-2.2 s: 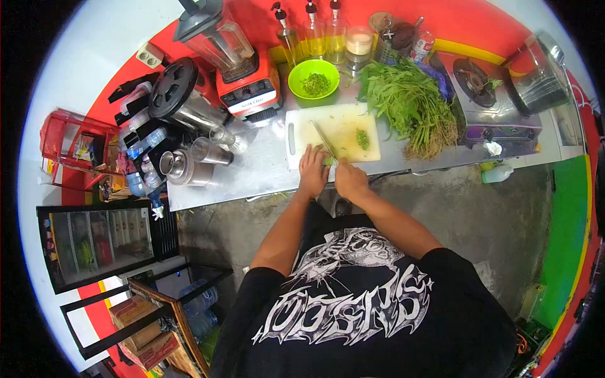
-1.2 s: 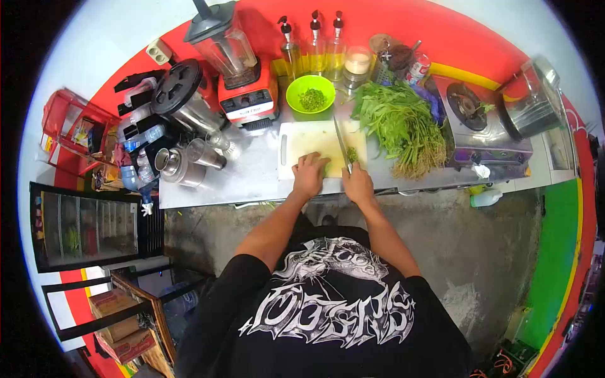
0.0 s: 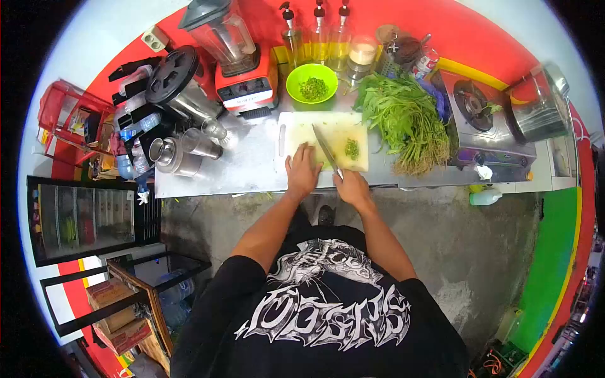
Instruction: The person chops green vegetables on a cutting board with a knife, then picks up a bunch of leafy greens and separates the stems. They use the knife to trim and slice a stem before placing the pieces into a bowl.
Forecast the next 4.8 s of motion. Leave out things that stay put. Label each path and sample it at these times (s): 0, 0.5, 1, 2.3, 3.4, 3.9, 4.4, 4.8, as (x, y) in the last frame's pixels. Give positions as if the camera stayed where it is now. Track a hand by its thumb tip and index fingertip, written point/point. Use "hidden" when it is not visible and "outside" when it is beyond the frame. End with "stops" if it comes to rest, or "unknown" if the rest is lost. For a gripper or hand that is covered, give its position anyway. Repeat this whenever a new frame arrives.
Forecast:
left hand: (320, 162)/(311, 144) (321, 163)/(294, 137) unknown

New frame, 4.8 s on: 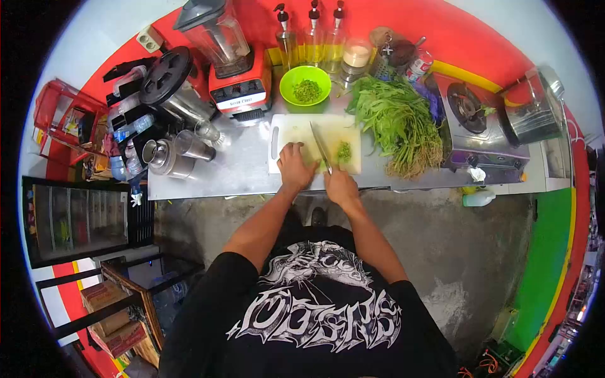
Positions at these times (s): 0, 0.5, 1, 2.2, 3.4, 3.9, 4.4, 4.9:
left hand: (318, 160)/(301, 141) (316, 166)/(283, 139) unknown

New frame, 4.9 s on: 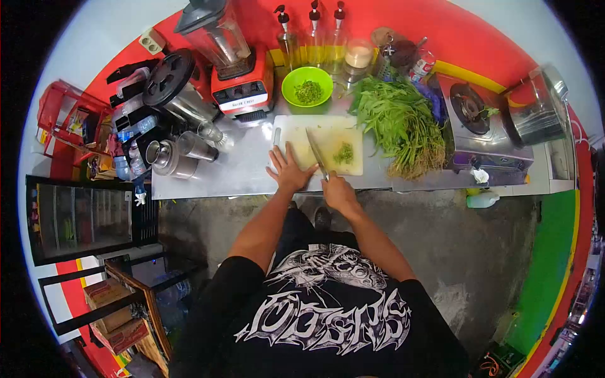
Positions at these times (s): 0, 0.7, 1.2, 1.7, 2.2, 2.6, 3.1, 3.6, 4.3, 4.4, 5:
kitchen knife: (317, 154) (315, 153) (312, 152) (312, 157) (312, 156) (306, 155) (336, 148) (329, 148) (355, 171) (357, 173) (366, 156)
left hand: (318, 166)/(285, 140) (315, 165)/(286, 141) (315, 166)/(285, 141) (314, 166)/(285, 141) (311, 167)/(286, 142) (307, 168)/(287, 142) (307, 168)/(289, 141) (314, 171)/(319, 143) (327, 158)/(347, 149) (326, 156)/(344, 147) (273, 145)/(265, 127)
right hand: (323, 179)/(332, 175) (325, 178)/(331, 175) (324, 174)/(329, 171) (320, 180)/(328, 178) (319, 182)/(327, 179) (317, 178)/(324, 177) (339, 171)/(347, 171) (336, 171)/(346, 168) (364, 191)/(374, 188) (369, 193)/(378, 189) (365, 173)/(370, 176)

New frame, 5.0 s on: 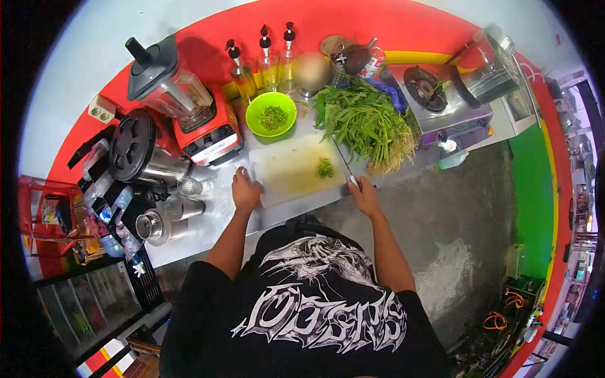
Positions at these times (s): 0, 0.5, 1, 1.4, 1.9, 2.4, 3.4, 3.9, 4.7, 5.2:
kitchen knife: (345, 164) (346, 165) (348, 173) (375, 176) (363, 151) (309, 122) (282, 97) (292, 100) (300, 106) (293, 108)
white cutting board: (297, 168) (295, 168) (297, 171) (301, 169) (283, 155) (269, 151) (282, 156) (283, 155) (269, 161) (279, 172)
pile of chopped greens: (325, 168) (325, 168) (329, 170) (333, 160) (318, 139) (284, 122) (271, 115) stops
left hand: (256, 182)/(242, 165) (260, 179)/(251, 178) (267, 183)/(266, 183) (262, 193)/(266, 190) (253, 189)/(257, 183) (271, 191)/(269, 184) (291, 185)/(292, 185) (293, 189)/(292, 187) (277, 199)/(274, 198) (278, 214)/(277, 206)
right hand: (350, 181)/(353, 182) (349, 178)/(349, 182) (352, 188)/(350, 191) (377, 196)/(374, 197) (370, 165)/(369, 168) (337, 126)/(338, 125) (304, 95)/(304, 93) (308, 99)/(305, 98) (308, 107)/(311, 104) (305, 110)/(308, 122)

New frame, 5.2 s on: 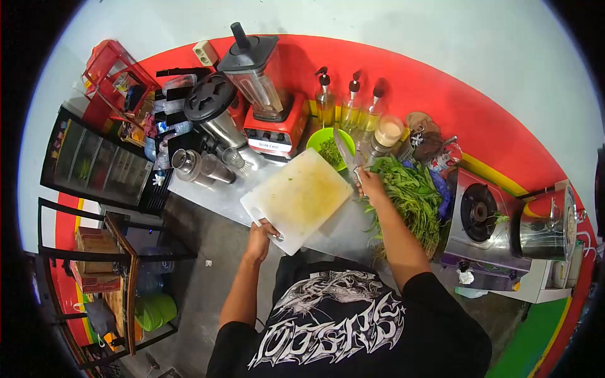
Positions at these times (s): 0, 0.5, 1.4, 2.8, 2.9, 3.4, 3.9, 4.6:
kitchen knife: (348, 157) (349, 169) (368, 203) (343, 207) (342, 207) (344, 208) (349, 207) (349, 207)
white cutting board: (297, 199) (300, 206) (310, 218) (316, 205) stops
left hand: (272, 229)/(275, 223) (275, 234)/(278, 231) (275, 224)/(282, 222) (291, 230)/(289, 193) (291, 229)/(289, 193) (296, 221)/(292, 192) (345, 231)/(357, 221) (393, 247)/(413, 235)
right hand: (359, 165)/(355, 176) (359, 181)/(359, 191) (364, 225)/(363, 229) (339, 227)/(348, 224) (339, 229)/(347, 227) (341, 232)/(350, 225) (378, 251)/(386, 247) (403, 266)/(405, 260)

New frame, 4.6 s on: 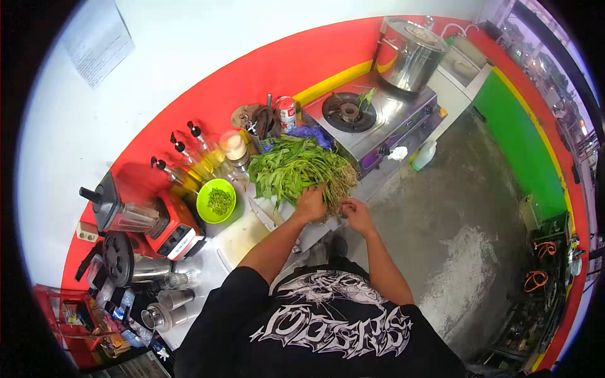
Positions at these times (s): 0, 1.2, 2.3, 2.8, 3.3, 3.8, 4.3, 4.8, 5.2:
long leafy green stem: hidden hidden (342, 145) (343, 164) (329, 140) (315, 139) (293, 149) (237, 174) (213, 211)
left hand: (322, 202)/(324, 180) (330, 184)/(331, 172) (329, 147)/(330, 135) (342, 168)/(344, 153) (310, 163)/(301, 153) (321, 149)/(320, 146) (301, 153)/(301, 153) (248, 176)/(251, 176) (208, 209)/(213, 207)
right hand: (344, 203)/(341, 198) (338, 185)/(339, 178) (361, 165)/(363, 156) (347, 163)/(349, 153) (353, 140)/(351, 141) (325, 154)/(325, 158) (319, 170)/(319, 167) (314, 177)/(314, 166) (284, 214)/(283, 209)

